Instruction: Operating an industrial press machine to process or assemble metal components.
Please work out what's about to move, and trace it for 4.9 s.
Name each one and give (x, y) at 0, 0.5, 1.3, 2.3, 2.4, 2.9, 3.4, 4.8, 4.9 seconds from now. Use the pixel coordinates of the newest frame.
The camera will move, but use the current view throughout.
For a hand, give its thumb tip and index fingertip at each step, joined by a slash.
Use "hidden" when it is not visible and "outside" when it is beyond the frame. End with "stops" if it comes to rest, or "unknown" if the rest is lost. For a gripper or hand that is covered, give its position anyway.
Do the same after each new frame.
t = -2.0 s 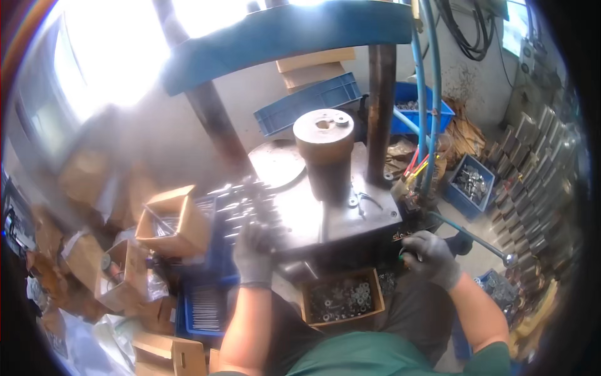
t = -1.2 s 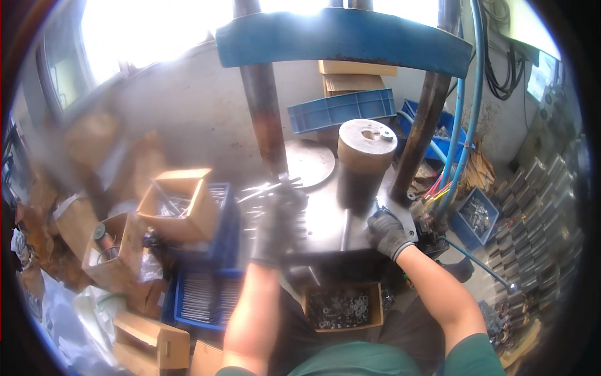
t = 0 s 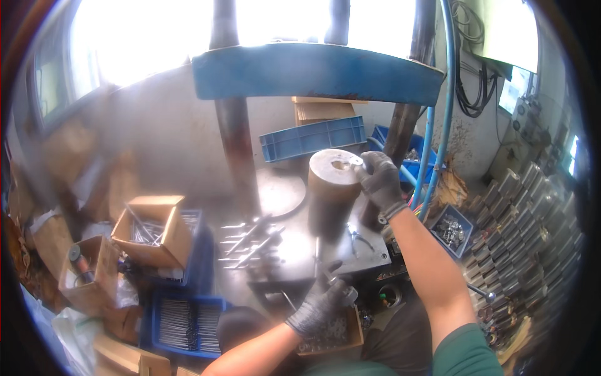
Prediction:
blue press lever with metal knob: (469, 287) (468, 272) (460, 274) (453, 272) (452, 273) (446, 288) stops
steel rotor shaft: (342, 290) (330, 267) (337, 138) (344, 136) stops
left hand: (344, 281)/(335, 263) (342, 285)/(339, 270) (344, 156)/(347, 145) (357, 149)/(352, 136) (354, 149)/(347, 135) (355, 152)/(344, 131) (350, 143)/(343, 126) (352, 145)/(344, 134) (351, 146)/(344, 134)
right hand: (358, 167)/(363, 155) (452, 275)/(458, 256) (451, 295)/(452, 275) (455, 296)/(456, 278) (456, 295)/(457, 280) (447, 326)/(448, 311) (446, 329)/(449, 322) (451, 326)/(451, 318) (452, 324)/(452, 315)

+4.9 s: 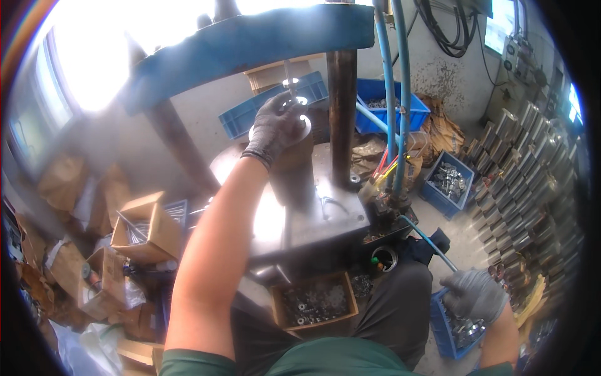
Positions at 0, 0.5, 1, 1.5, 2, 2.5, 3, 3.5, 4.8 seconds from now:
blue press lever with metal knob: (439, 250) (439, 250) (440, 250) (443, 239) (439, 184) (433, 233) (450, 241) stops
steel rotor shaft: (293, 95) (293, 96) (294, 97) (298, 97) (292, 99) (370, 277) (452, 318) outside hidden
left hand: (301, 104)/(295, 93) (304, 106)/(297, 96) (304, 107)/(298, 99) (310, 105)/(301, 97) (306, 114)/(297, 100) (379, 263)/(380, 256) (425, 311)/(449, 300) (306, 251)/(313, 247) (221, 236)/(241, 237)
right hand: (447, 296)/(448, 285) (450, 299)/(448, 288) (450, 299)/(448, 288) (463, 258)/(461, 242) (441, 117)/(444, 112) (442, 266)/(455, 247) (449, 319)/(451, 315) (496, 375)/outside (321, 310)/(322, 306)

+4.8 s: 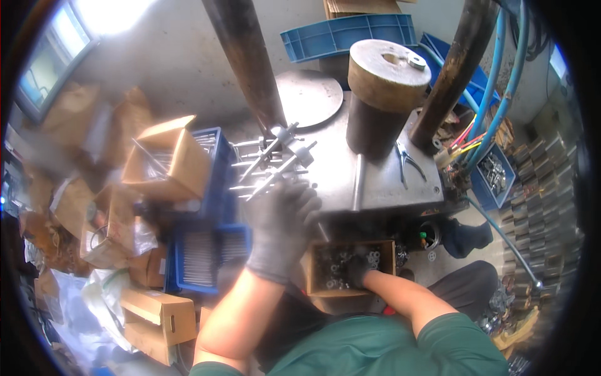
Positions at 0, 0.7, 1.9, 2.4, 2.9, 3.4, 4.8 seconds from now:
steel rotor shaft: (286, 164) (277, 149) (346, 195) (363, 193) (355, 176) (378, 34) (394, 31)
small metal ring: hidden hidden (417, 174) (424, 63) (399, 66) hidden hidden
left hand: (274, 181)/(300, 185) (300, 164)/(298, 163) (364, 198)/(360, 184) (363, 213)/(374, 199) (378, 209)/(371, 179) (399, 40)/(383, 25) (405, 49)/(399, 31)
right hand: (345, 272)/(346, 267) (361, 272)/(359, 269) (414, 166)/(409, 162) (426, 63)/(421, 56) (405, 74)/(399, 59) (485, 211)/(496, 201) (502, 277)/(507, 253)

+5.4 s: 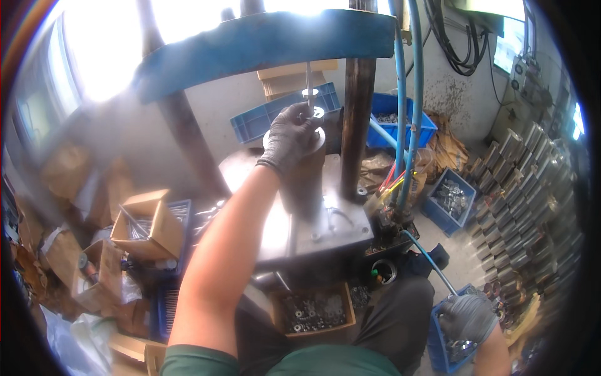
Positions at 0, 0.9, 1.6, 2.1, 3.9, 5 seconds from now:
blue press lever with metal knob: (436, 267) (437, 262) (438, 250) (436, 261) (443, 250) (459, 263)
steel rotor shaft: (311, 106) (310, 107) (309, 107) (307, 106) (364, 272) hidden
left hand: (319, 120)/(314, 112) (319, 117)/(313, 113) (321, 117)/(311, 108) (319, 117)/(308, 112) (375, 279)/(373, 263) (250, 255)/(250, 251)
right hand: (441, 321)/(447, 314) (450, 307)/(449, 298) (459, 275)/(455, 260) (447, 306)/(446, 298) (449, 266)/(458, 252) (499, 357)/(498, 349)

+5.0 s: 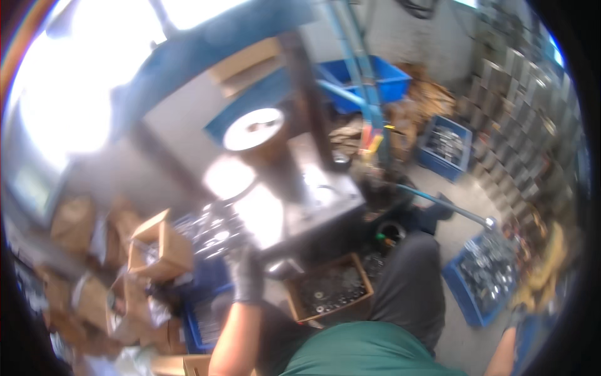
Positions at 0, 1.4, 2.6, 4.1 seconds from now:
blue press lever with metal knob: (447, 204) (447, 204) (430, 203) (428, 215)
steel rotor shaft: hidden (321, 254) (252, 104) (259, 98)
left hand: (249, 250)/(249, 247) (328, 255)/(324, 251) (268, 113)/(256, 99) (267, 118)/(271, 105)
right hand: (528, 297)/(525, 289) (291, 132)/(292, 126) (446, 229)/(439, 216) (447, 261)/(448, 252)

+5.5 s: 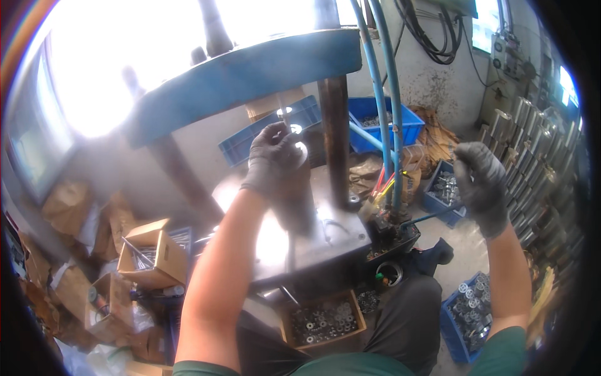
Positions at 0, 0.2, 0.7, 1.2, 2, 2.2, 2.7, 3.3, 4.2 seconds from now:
blue press lever with metal knob: (441, 212) (437, 221) (434, 262) (439, 261) (437, 259) (438, 251) (416, 198) (443, 247) (443, 247)
steel rotor shaft: (286, 125) (278, 124) (274, 125) (285, 124) (281, 126) (281, 125) (262, 129) (358, 297) outside
left hand: (304, 147)/(301, 136) (294, 138)/(289, 131) (292, 138)/(290, 133) (304, 142)/(291, 132) (298, 139)/(288, 132) (295, 136)/(290, 133) (280, 152)/(278, 148) (366, 304)/(363, 284) (309, 279)/(312, 263)
right hand: (462, 167)/(462, 153) (458, 186)/(458, 169) (447, 310)/(448, 304) (453, 304)/(449, 296) (457, 302)/(452, 292) (458, 278)/(454, 266) (437, 140)/(437, 131) (412, 321)/(419, 302) (488, 371)/(486, 375)

